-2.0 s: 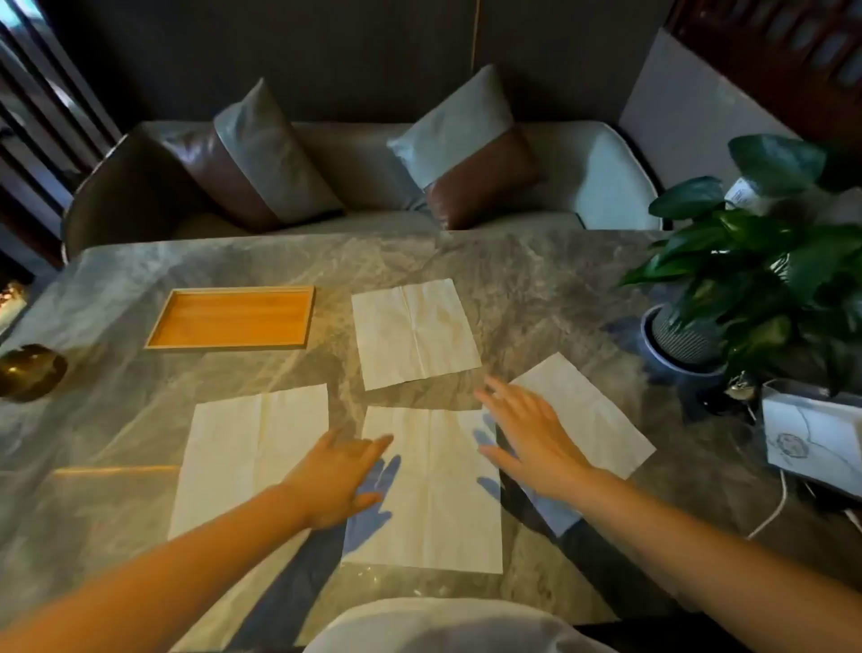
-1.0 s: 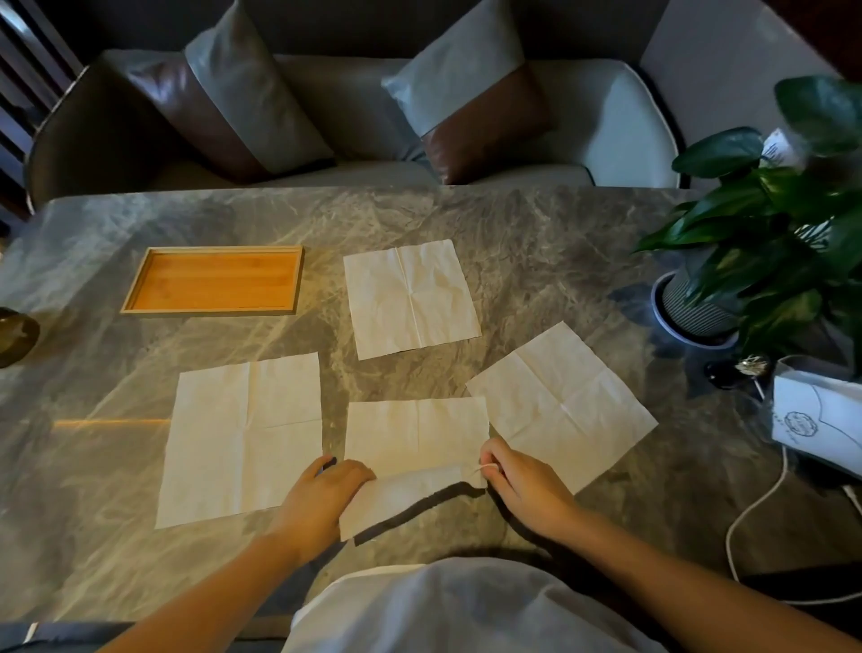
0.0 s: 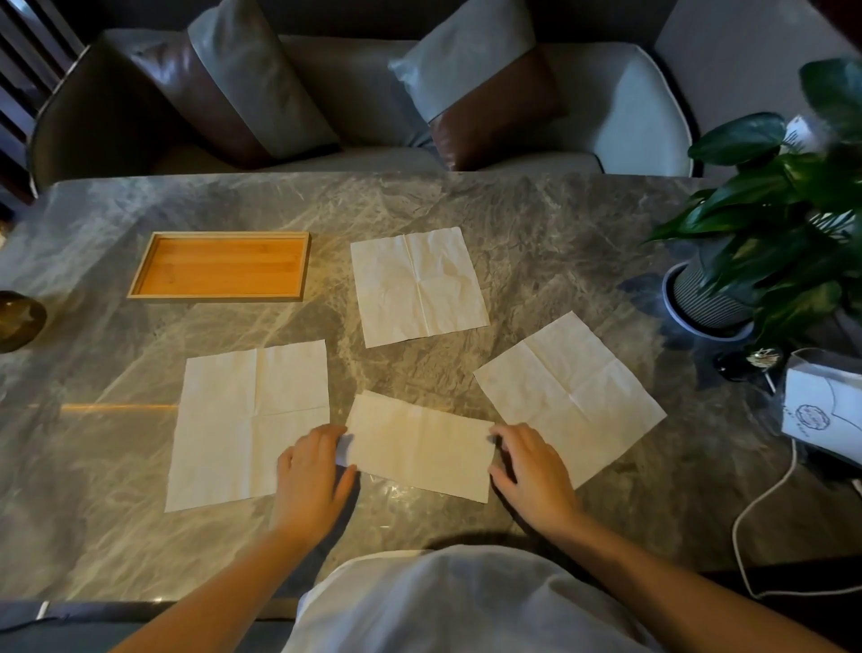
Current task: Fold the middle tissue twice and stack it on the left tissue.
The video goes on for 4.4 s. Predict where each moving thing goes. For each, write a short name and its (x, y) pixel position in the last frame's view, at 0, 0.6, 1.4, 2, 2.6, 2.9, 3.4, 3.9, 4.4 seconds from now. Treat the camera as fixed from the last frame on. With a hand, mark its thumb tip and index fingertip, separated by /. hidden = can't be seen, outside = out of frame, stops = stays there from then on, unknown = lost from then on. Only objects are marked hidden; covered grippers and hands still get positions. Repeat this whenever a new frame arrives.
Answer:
white paper tissue: (419, 446) (421, 443) (431, 446) (429, 432) (448, 457) stops
left hand: (355, 464)/(348, 437) (373, 476)/(364, 452) (398, 495)/(412, 451) (395, 466)/(400, 467) (405, 477)/(406, 480) (407, 475)/(410, 478) (415, 469)/(408, 462) (426, 485)/(421, 433) (440, 490)/(411, 448)
right hand: (486, 465)/(488, 432) (467, 487)/(458, 443) (459, 491)/(456, 482) (461, 498)/(458, 456) (477, 471)/(488, 480) (477, 475)/(487, 475) (485, 472)/(500, 456) (477, 486)/(470, 430) (484, 488)/(476, 428)

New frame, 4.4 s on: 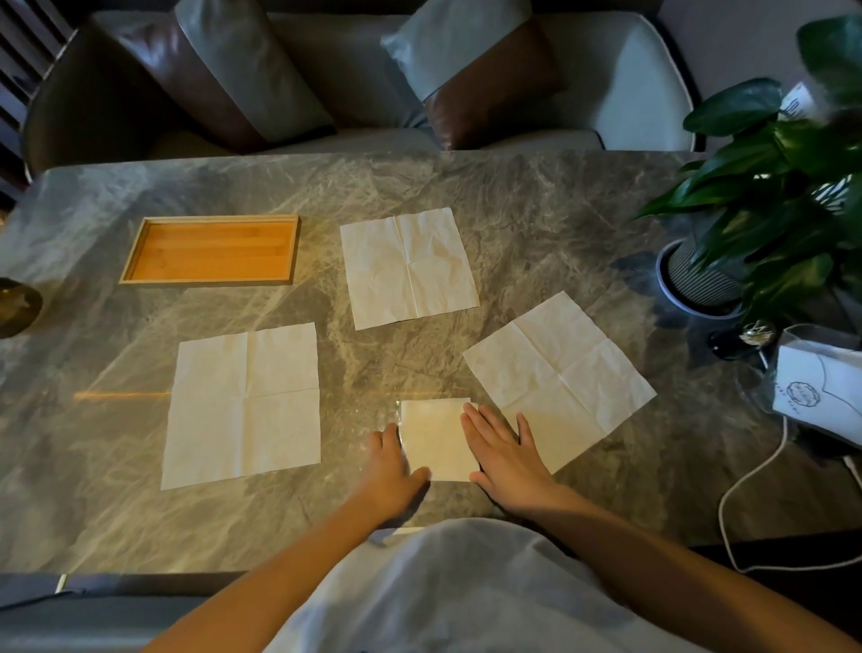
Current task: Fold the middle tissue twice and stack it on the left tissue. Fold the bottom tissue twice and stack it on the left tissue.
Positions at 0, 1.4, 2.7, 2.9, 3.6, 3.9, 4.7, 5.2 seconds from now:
white paper tissue: (438, 439) (276, 355) (267, 299) (268, 299) (272, 316) (260, 310) stops
white paper tissue: (245, 403) (245, 403) (245, 403) (245, 403) (245, 403) (245, 403) (245, 403) (251, 432)
left hand: (427, 468)/(400, 427) (235, 358)/(254, 351) (228, 302)/(233, 299) (227, 311)/(229, 308) (233, 339)/(221, 341) (226, 348)/(225, 343) (221, 496)/(231, 439) (203, 498)/(211, 452)
right hand: (471, 466)/(464, 407) (314, 360)/(301, 356) (294, 308)/(301, 293) (297, 310)/(298, 296) (296, 321)/(306, 301) (285, 318)/(282, 301) (304, 448)/(297, 425) (313, 462)/(312, 452)

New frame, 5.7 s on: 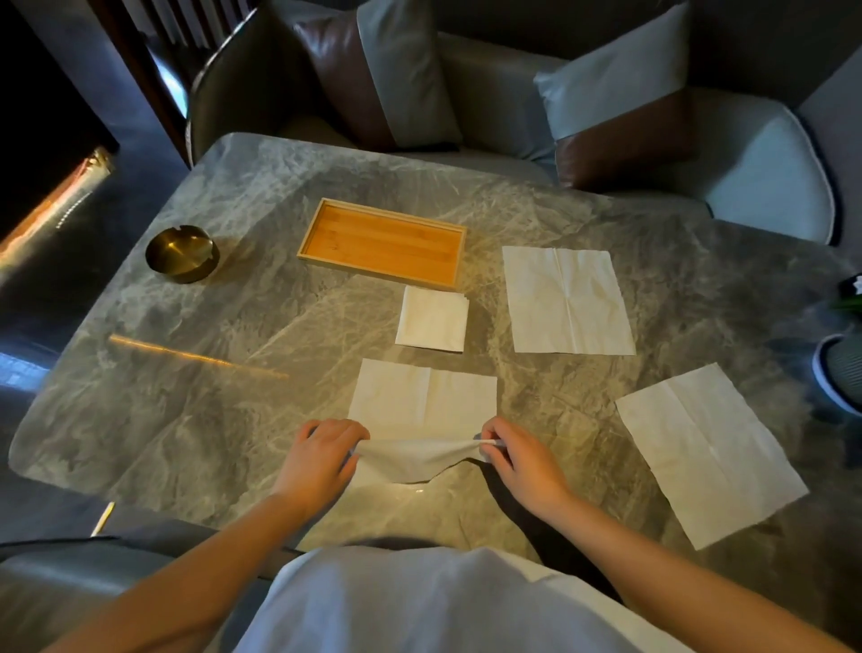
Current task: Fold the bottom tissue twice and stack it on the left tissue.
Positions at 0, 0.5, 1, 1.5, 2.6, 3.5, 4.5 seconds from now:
left hand: (354, 451)/(367, 438) (342, 439)/(372, 418) (359, 415)/(362, 429) (360, 411)/(352, 425) (366, 428)/(390, 406) (388, 453)/(403, 415) (387, 431)/(379, 447)
right hand: (481, 446)/(482, 448) (495, 431)/(493, 437) (497, 441)/(507, 405) (497, 438)/(510, 405) (461, 456)/(466, 412) (431, 451)/(429, 450) (449, 460)/(453, 452)

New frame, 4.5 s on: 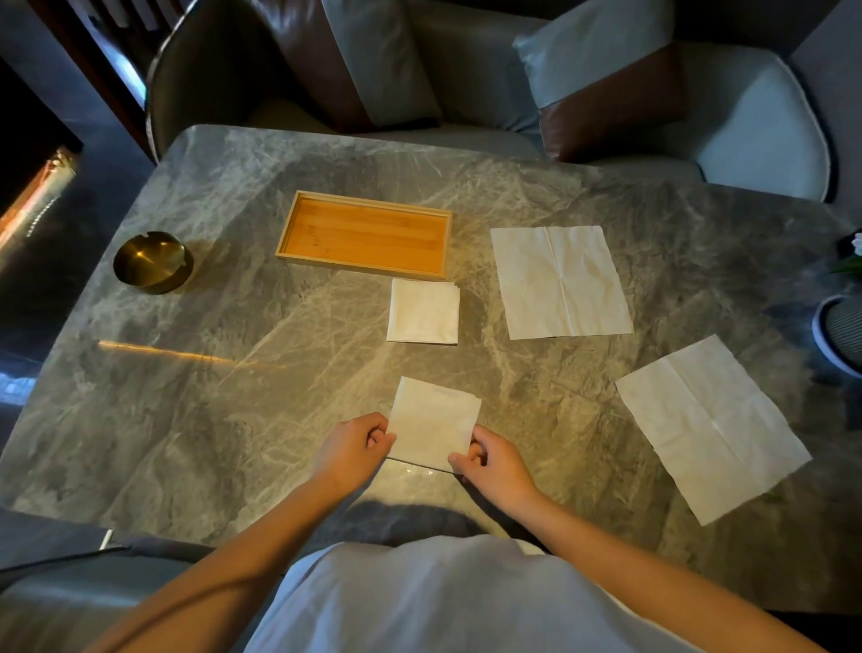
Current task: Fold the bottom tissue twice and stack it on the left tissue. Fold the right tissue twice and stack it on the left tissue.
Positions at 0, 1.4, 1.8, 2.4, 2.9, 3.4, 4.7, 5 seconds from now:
white paper tissue: (432, 424) (428, 429) (432, 428) (436, 427) (440, 359) (426, 310) stops
left hand: (385, 433)/(377, 451) (400, 455)/(392, 395) (414, 429)/(380, 400) (416, 429)/(426, 414) (413, 362)/(420, 337) (398, 310)/(393, 286) (408, 357)/(395, 319) (427, 356)/(408, 306)
right hand: (450, 458)/(453, 449) (459, 460)/(462, 395) (459, 458)/(461, 394) (459, 460)/(462, 395) (469, 363)/(461, 367) (467, 319)/(457, 308) (446, 357)/(445, 327) (447, 349)/(463, 314)

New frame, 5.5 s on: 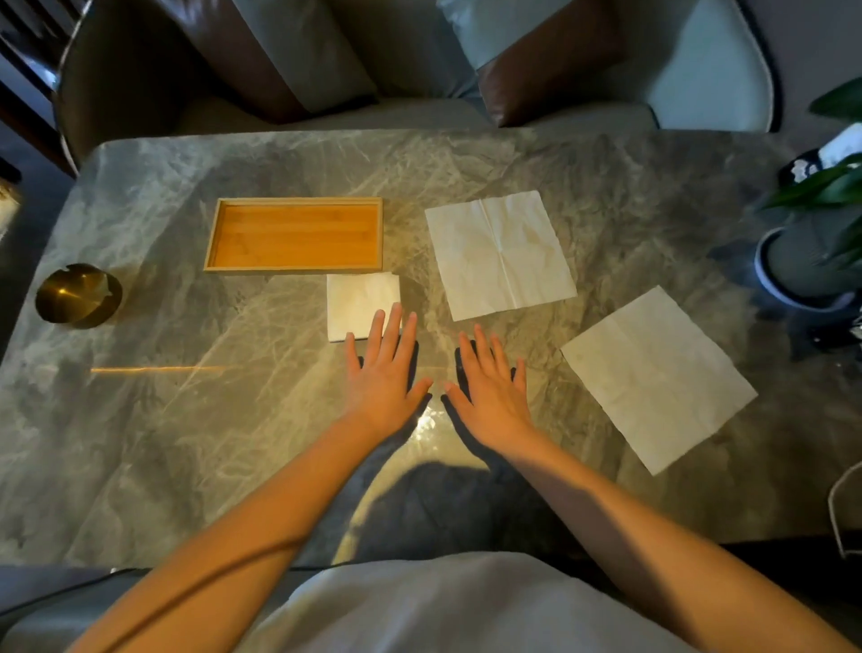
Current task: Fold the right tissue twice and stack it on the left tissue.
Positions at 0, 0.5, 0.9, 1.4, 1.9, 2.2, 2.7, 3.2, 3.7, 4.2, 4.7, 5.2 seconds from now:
white paper tissue: (657, 377) (657, 377) (641, 375) (621, 376) (608, 419) (610, 420) (604, 416) (606, 415) (601, 412) (603, 408) (599, 410) (598, 400)
left hand: (431, 373)/(407, 311) (574, 412)/(563, 350) (604, 428)/(592, 372) (565, 445)/(570, 394) (546, 453)/(559, 441) (553, 435)/(558, 443) (548, 433)/(544, 450) (553, 434)/(544, 446) (623, 461)/(621, 420) (585, 453)/(585, 420) (578, 470)/(582, 430) (582, 455)/(592, 420)
right hand: (447, 379)/(465, 331) (594, 430)/(612, 383) (641, 467)/(641, 434) (668, 441)/(661, 442) (680, 476)/(668, 446) (678, 459)/(671, 445) (687, 437)/(679, 438) (687, 439)/(699, 440) (627, 437)/(611, 393) (656, 449)/(651, 393) (651, 480)/(631, 450) (652, 441)/(650, 442)

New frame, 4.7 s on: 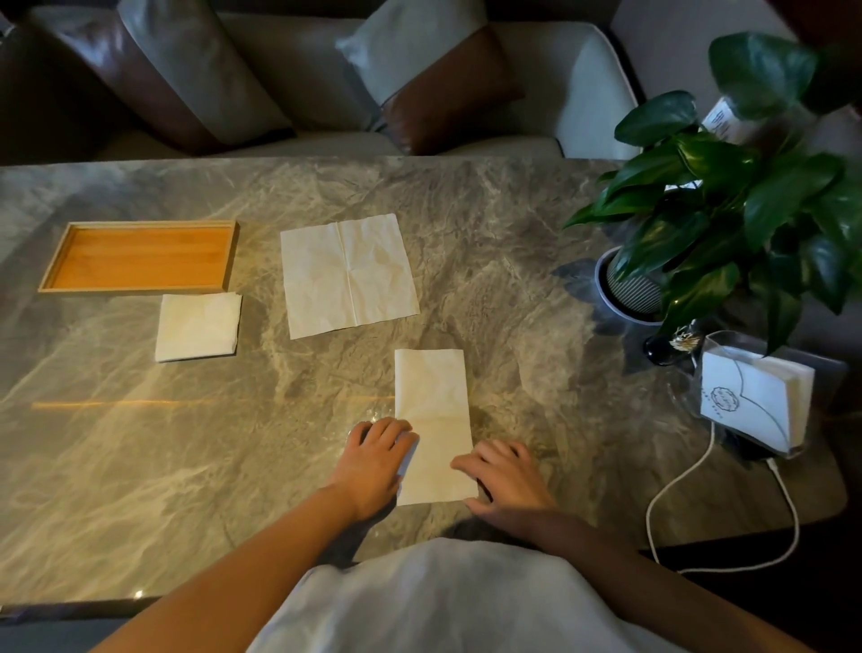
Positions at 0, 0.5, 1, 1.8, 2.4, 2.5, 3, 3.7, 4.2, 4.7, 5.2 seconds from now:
white paper tissue: (434, 425) (426, 415) (425, 433) (426, 433) (428, 435) (428, 434) (425, 434) (429, 432) (433, 434) (370, 423) (234, 400)
left hand: (396, 487)/(409, 446) (391, 471)/(410, 434) (391, 451)/(403, 448) (378, 450)/(385, 459) (385, 445)/(386, 446) (385, 444)/(387, 444) (420, 458)/(416, 408) (416, 451)/(392, 430) (403, 449)/(417, 442) (331, 439)/(347, 434) (194, 411)/(209, 414)
right hand: (464, 495)/(451, 465) (465, 455)/(463, 455) (474, 471)/(453, 451) (459, 445)/(460, 440) (463, 448)/(469, 438) (462, 448)/(471, 440) (430, 455)/(426, 403) (460, 458)/(455, 403) (462, 461)/(458, 409) (396, 432)/(405, 423) (270, 398)/(268, 398)

